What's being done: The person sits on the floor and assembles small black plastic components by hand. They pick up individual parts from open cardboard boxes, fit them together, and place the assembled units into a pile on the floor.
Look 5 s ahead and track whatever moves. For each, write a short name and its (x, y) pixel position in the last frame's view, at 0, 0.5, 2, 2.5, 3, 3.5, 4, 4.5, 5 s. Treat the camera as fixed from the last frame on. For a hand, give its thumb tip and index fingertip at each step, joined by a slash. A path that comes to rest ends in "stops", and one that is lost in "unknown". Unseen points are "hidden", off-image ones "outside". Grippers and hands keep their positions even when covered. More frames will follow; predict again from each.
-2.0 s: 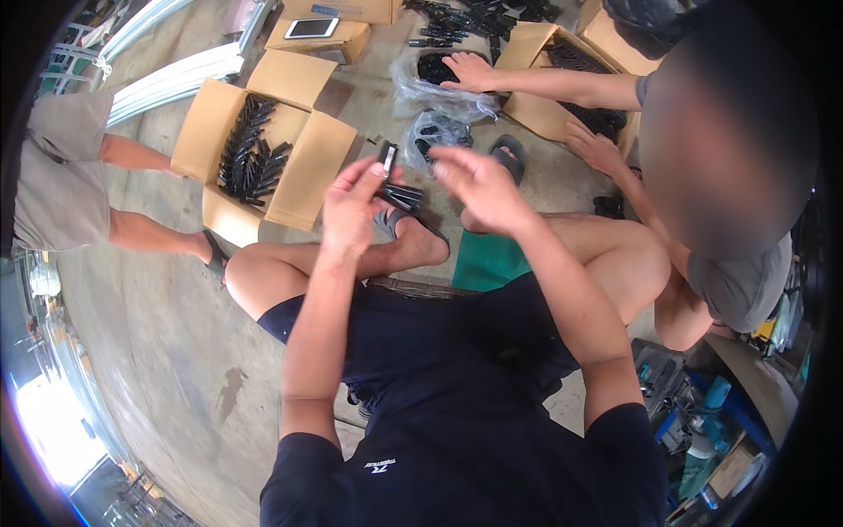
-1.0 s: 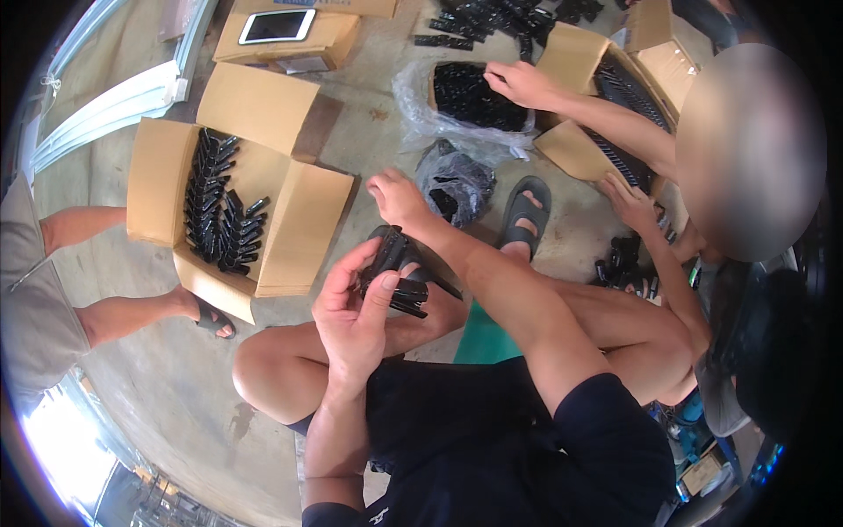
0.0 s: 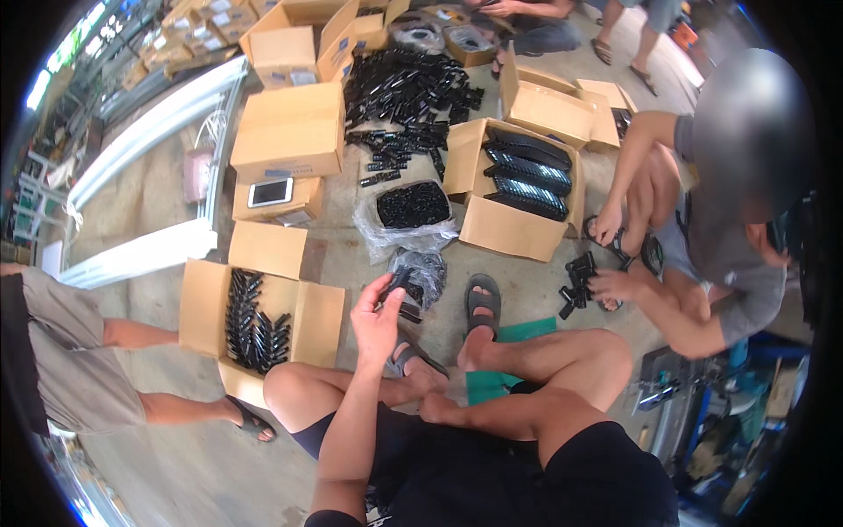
black T-shaped pipe joint: (400, 290) (413, 346) (436, 345) (434, 346) (426, 334) (431, 342) (435, 349) (420, 355) (423, 356)
left hand: (398, 293)/(389, 275) (404, 343)/(405, 317) (434, 355)/(424, 317) (438, 355)/(419, 326) (417, 341)/(409, 331) (416, 340)/(412, 330) (424, 353)/(420, 343) (396, 352)/(399, 342) (406, 364)/(406, 350)
right hand: (420, 405)/(424, 408) (460, 298)/(446, 299) (456, 339)/(452, 331) (452, 342)/(445, 318) (430, 362)/(429, 329) (449, 355)/(447, 326) (448, 365)/(444, 334) (430, 372)/(446, 325) (424, 376)/(432, 331)

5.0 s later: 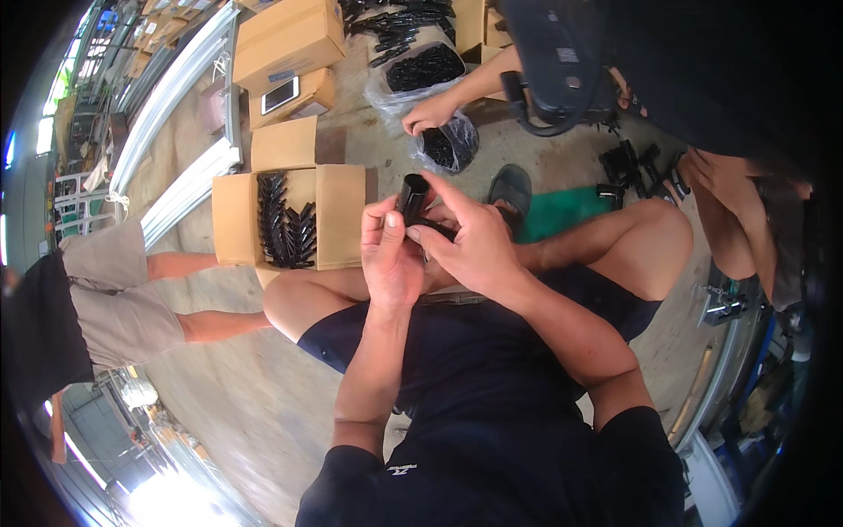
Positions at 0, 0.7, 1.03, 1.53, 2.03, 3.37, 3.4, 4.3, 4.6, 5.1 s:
black T-shaped pipe joint: (415, 207) (415, 208) (418, 209) (404, 215) (397, 217) (370, 186) (370, 187) (416, 207) (411, 202) (407, 206)
small black bolt: hidden hidden hidden hidden hidden (414, 145) (410, 143) (431, 195) (423, 203) (416, 204)
left hand: (393, 216)/(395, 201) (399, 213)/(396, 202) (402, 212)/(400, 201) (388, 208)/(388, 202) (382, 209)/(382, 203) (348, 179)/(356, 179) (347, 181)/(355, 181) (394, 203)/(390, 197) (397, 213)/(388, 205) (397, 219)/(386, 211)
right hand: (420, 232)/(424, 176) (420, 233)/(428, 178) (422, 236)/(431, 179) (411, 242)/(421, 178) (412, 237)/(419, 191) (417, 148)/(418, 145) (413, 147)/(413, 144) (440, 201)/(432, 187) (434, 210)/(431, 195) (423, 212)/(425, 203)

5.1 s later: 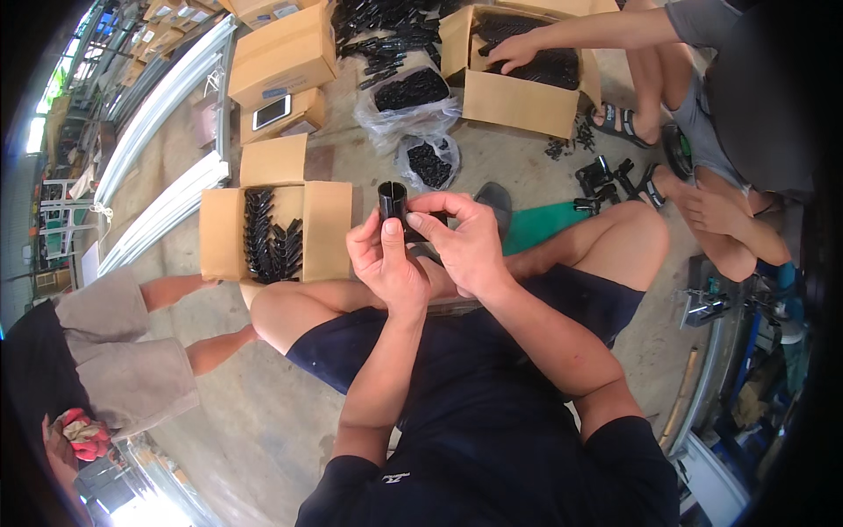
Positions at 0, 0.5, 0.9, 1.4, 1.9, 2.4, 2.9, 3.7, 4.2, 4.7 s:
black T-shaped pipe joint: (398, 212) (411, 208) (418, 196) (416, 191) (419, 187) (426, 182) (435, 178) (437, 181) (452, 176) (454, 180)
left hand: (389, 224)/(379, 217) (403, 221)/(392, 215) (412, 213)/(399, 206) (406, 205)/(396, 198) (410, 200)/(397, 194) (418, 197)/(402, 190) (427, 194)/(410, 186) (429, 196)/(413, 187) (439, 186)/(426, 176) (452, 196)/(432, 182)
right hand: (413, 218)/(415, 210) (428, 218)/(430, 212) (436, 210)/(434, 205) (437, 202)/(437, 194) (438, 198)/(437, 192) (448, 190)/(448, 181) (454, 190)/(452, 183) (456, 193)/(457, 188) (469, 185)/(469, 181) (469, 194)/(471, 190)

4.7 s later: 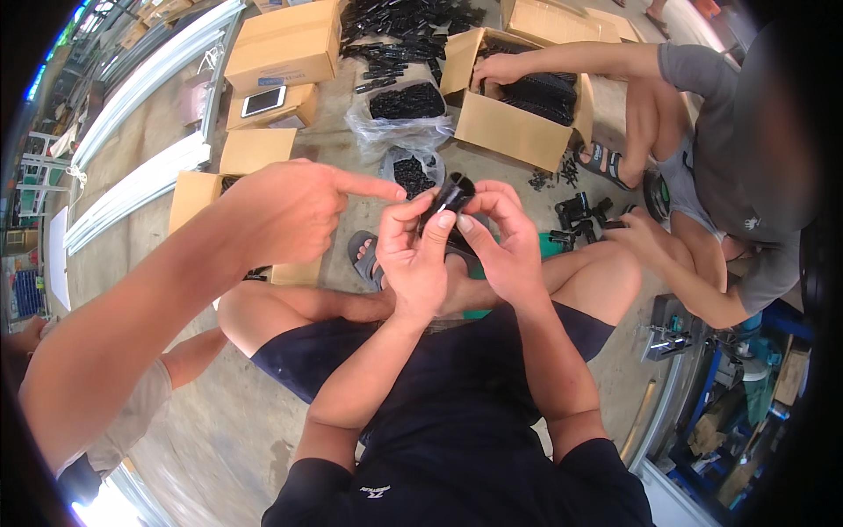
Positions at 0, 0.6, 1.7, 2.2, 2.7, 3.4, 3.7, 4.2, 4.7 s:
black T-shaped pipe joint: (450, 203) (436, 205) (421, 216) (420, 217) (420, 211) (404, 224) (395, 217) (414, 246) (412, 228)
left hand: (448, 219)/(429, 202) (437, 219)/(401, 196) (431, 227)/(387, 208) (418, 229)/(400, 219) (411, 221)/(401, 212) (383, 217)/(377, 213) (390, 230)/(381, 224) (409, 236)/(401, 227) (405, 235)/(397, 226)
right hand: (463, 218)/(466, 214) (451, 229)/(453, 220) (436, 233)/(438, 222) (425, 233)/(430, 226) (428, 225)/(431, 224) (416, 252)/(417, 234) (426, 259)/(429, 232) (424, 239)/(423, 233) (423, 240)/(422, 239)

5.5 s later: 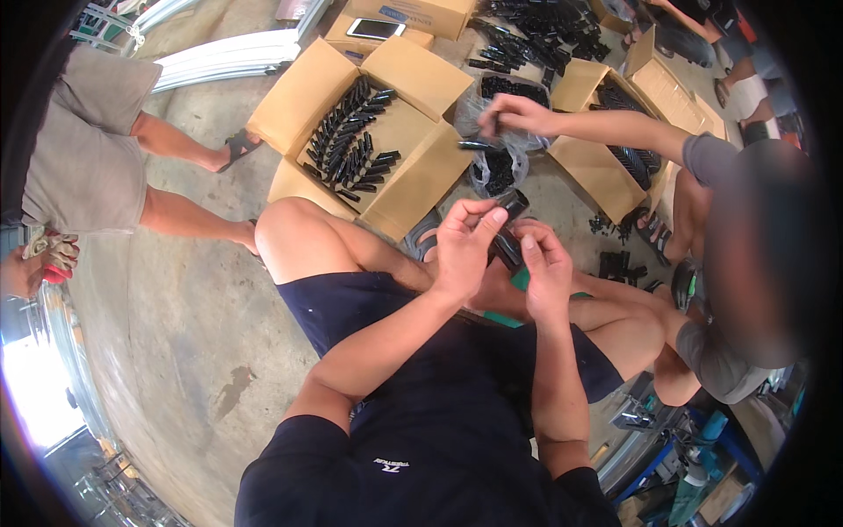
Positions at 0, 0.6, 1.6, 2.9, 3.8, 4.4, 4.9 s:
black T-shaped pipe joint: (504, 224) (353, 97) (436, 87) (523, 193) (530, 237) (519, 238) (499, 220)
open cardboard box with rows of black joint halves: (358, 145) (358, 145) (379, 121) (397, 135) stops
left hand: (499, 213)/(495, 206) (330, 77)/(338, 80) (416, 59)/(417, 66) (506, 167)/(500, 165) (511, 252)/(524, 222) (499, 251)/(518, 227) (496, 237)/(498, 210)
right hand: (524, 236)/(520, 231) (396, 220)/(398, 206) (418, 206)/(415, 200) (517, 249)/(532, 202) (532, 255)/(541, 220) (520, 253)/(533, 221) (544, 206)/(543, 190)

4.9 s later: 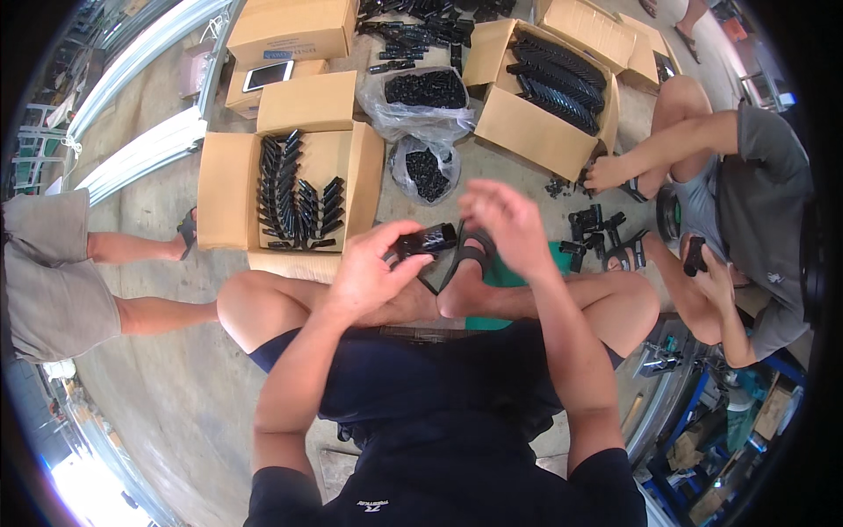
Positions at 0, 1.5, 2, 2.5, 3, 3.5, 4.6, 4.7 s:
black T-shaped pipe joint: (425, 242) (409, 181) (420, 213) (424, 212) (485, 133) (448, 101) (334, 208) (276, 212)
small metal nut: hidden hidden (423, 203) hidden hidden hidden (343, 232) (271, 193)
left hand: (427, 261)/(421, 232) (416, 200)/(402, 172) (424, 225)/(410, 197) (436, 212)/(435, 181) (502, 108)/(491, 90) (473, 143)/(453, 59) (224, 265)/(240, 77) (167, 259)/(211, 76)
right hand: (472, 208)/(468, 190) (437, 192)/(420, 174) (453, 222)/(437, 200) (449, 176)/(444, 154) (609, 85)/(575, 94) (538, 82)/(531, 54) (410, 363)/(493, 282) (351, 363)/(406, 267)

